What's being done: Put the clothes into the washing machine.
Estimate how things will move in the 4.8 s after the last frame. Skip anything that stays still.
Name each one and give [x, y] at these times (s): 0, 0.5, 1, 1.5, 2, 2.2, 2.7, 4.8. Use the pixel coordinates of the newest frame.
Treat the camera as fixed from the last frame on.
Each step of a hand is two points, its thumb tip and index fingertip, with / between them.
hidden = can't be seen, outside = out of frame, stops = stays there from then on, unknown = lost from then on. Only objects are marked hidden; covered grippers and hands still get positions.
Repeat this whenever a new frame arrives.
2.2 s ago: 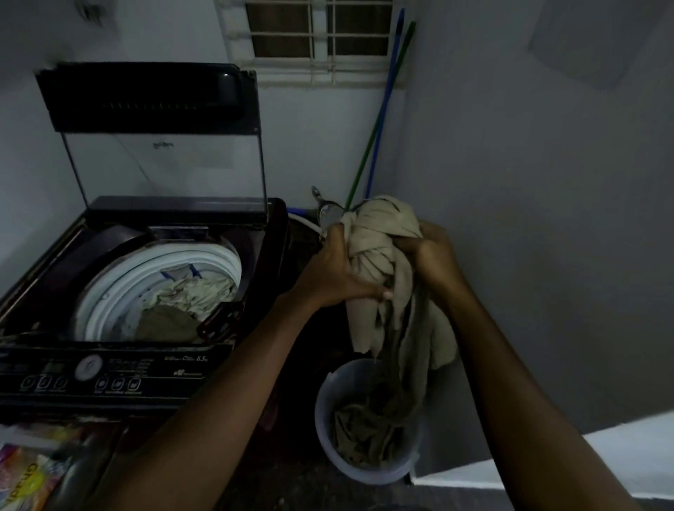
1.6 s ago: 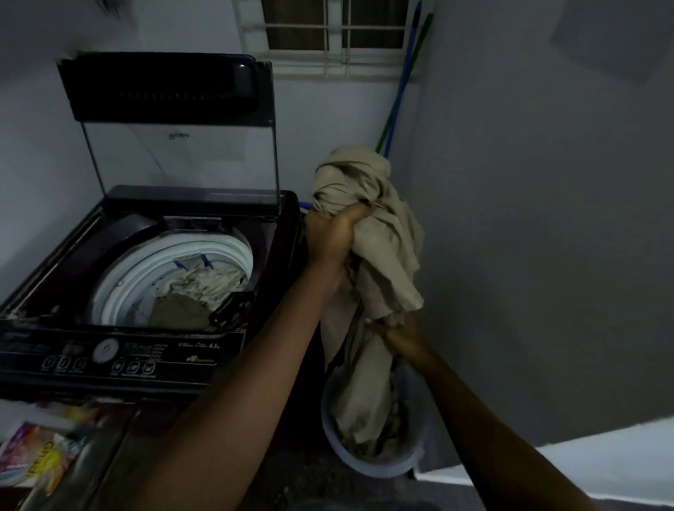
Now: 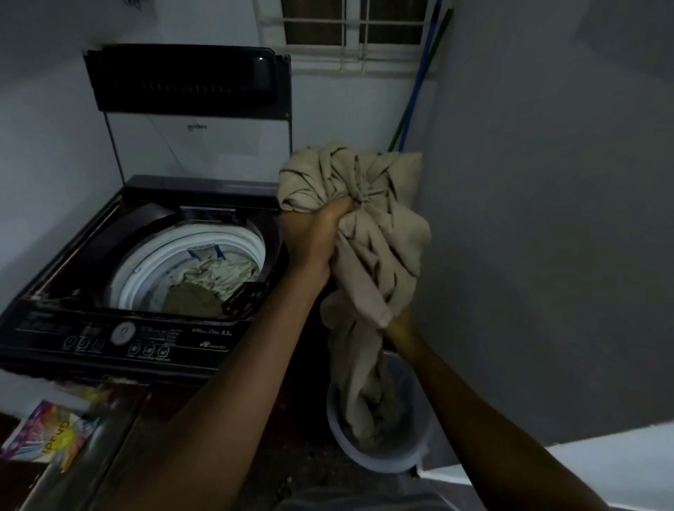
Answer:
beige garment: [363, 248] [368, 271] [367, 265] [365, 257] [371, 281] [368, 278] [355, 265] [153, 220]
left hand: [348, 203]/[335, 191] [368, 259]/[330, 215] [390, 246]/[343, 198] [367, 209]/[324, 182] [365, 248]/[319, 213] [358, 249]/[317, 216] [366, 229]/[311, 201] [130, 190]/[97, 180]

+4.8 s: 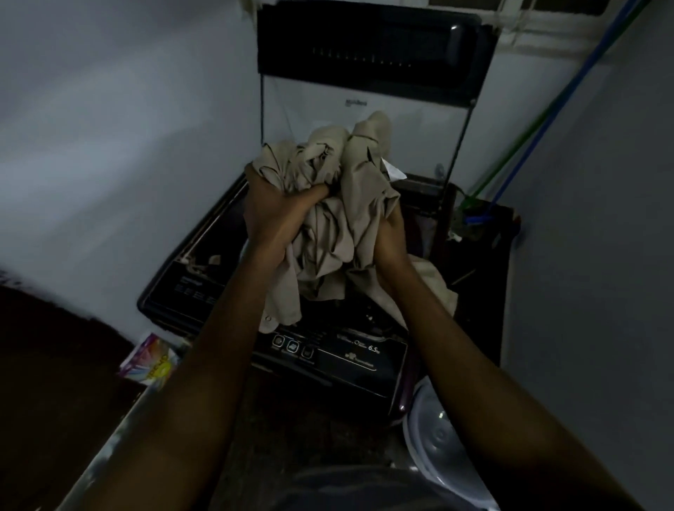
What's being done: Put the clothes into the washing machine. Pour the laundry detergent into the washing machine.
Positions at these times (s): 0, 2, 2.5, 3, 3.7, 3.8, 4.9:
beige garment: [329, 216] hidden hidden [341, 278] [333, 268] [327, 268] [331, 261]

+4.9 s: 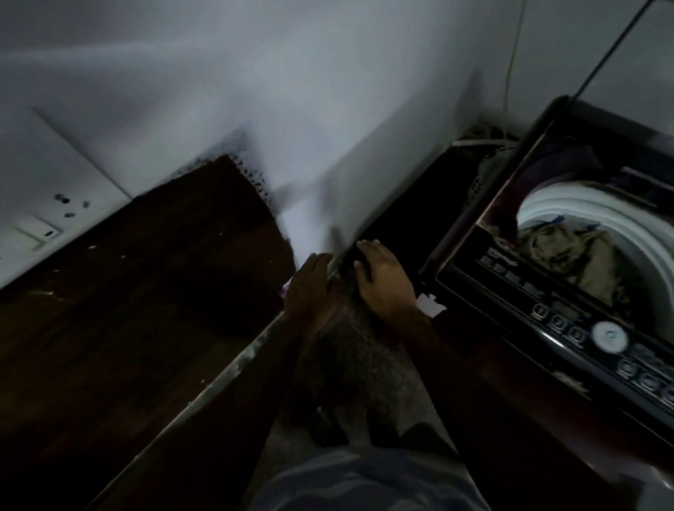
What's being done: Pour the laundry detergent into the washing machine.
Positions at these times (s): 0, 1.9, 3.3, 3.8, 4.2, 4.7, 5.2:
colorful Ghadi detergent packet: [286, 288] [312, 283] [638, 357] outside outside outside outside
left hand: [339, 274]/[331, 256] [315, 304]/[301, 293] [632, 419]/[628, 400] outside outside outside outside
right hand: [360, 263]/[361, 243] [326, 283]/[324, 285] outside outside outside outside outside

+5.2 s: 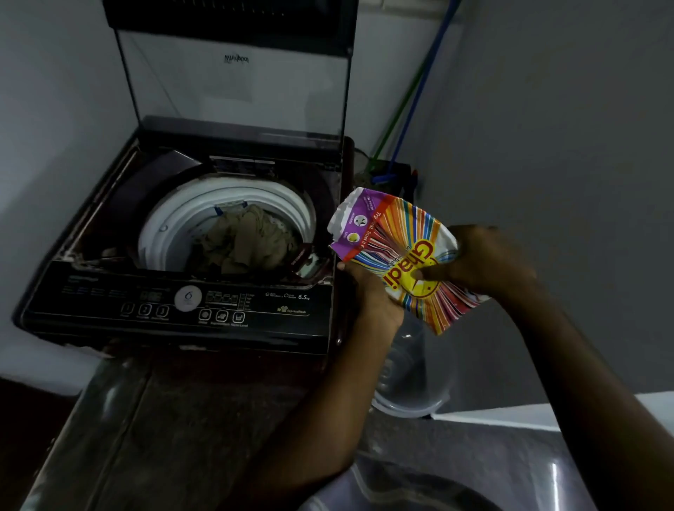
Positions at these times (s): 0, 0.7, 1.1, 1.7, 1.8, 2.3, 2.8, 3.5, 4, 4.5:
colorful Ghadi detergent packet: [403, 258] [386, 248] [385, 251] [387, 254] [387, 255] [386, 256] [384, 258] [419, 276] [380, 292] [209, 339]
left hand: [342, 256]/[385, 245] [331, 254]/[378, 239] [333, 257]/[378, 243] [344, 253]/[379, 245] [342, 254]/[379, 245] [340, 254]/[376, 245] [338, 253]/[375, 248] [357, 240]/[377, 246] [308, 268]/[325, 257] [119, 338]/[121, 329]
right hand: [414, 273]/[434, 250] [395, 257]/[417, 225] [395, 260]/[415, 227] [397, 261]/[415, 224] [397, 261]/[414, 226] [394, 263]/[413, 226] [393, 265]/[414, 232] [430, 311]/[438, 301] [433, 231]/[427, 235] [187, 267]/[187, 284]

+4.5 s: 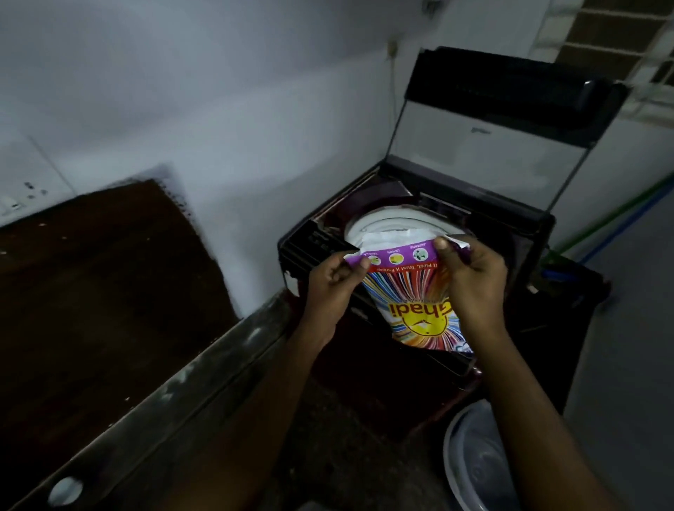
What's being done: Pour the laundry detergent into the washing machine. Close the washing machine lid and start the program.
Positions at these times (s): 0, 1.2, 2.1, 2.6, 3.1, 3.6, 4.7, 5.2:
colorful Ghadi detergent packet: [413, 292] [219, 243] [238, 316] [233, 311] [229, 306] stops
left hand: [366, 264]/[368, 260] [191, 232]/[192, 236] [223, 315]/[223, 317] unknown
right hand: [439, 236]/[431, 246] [236, 223]/[243, 235] [246, 302]/[248, 306] unknown

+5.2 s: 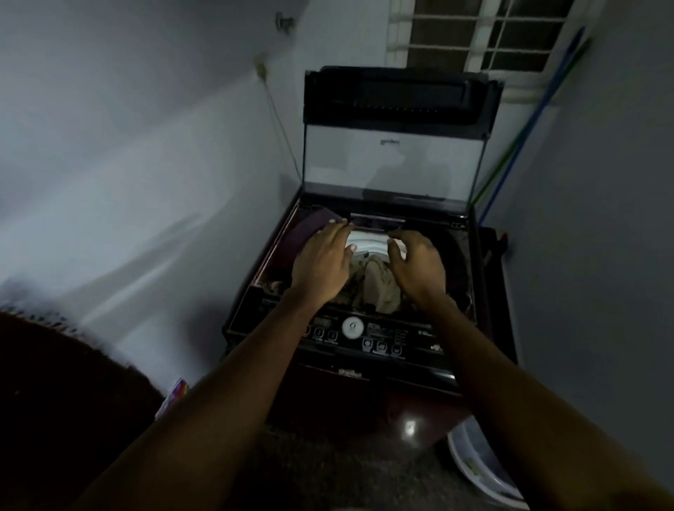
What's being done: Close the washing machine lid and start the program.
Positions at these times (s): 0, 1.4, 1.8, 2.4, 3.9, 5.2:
black and glass washing machine lid: [395, 134] [389, 128] [390, 129] [383, 141] [366, 256] [360, 260]
left hand: [351, 247]/[347, 226] [375, 73]/[372, 50] [372, 81]/[370, 66] [354, 107]/[354, 89] [330, 316]/[326, 287] [306, 353]/[302, 321]
right hand: [391, 244]/[391, 238] [400, 70]/[415, 54] [399, 82]/[413, 63] [396, 114]/[411, 87] [379, 303]/[385, 284] [367, 368]/[413, 326]

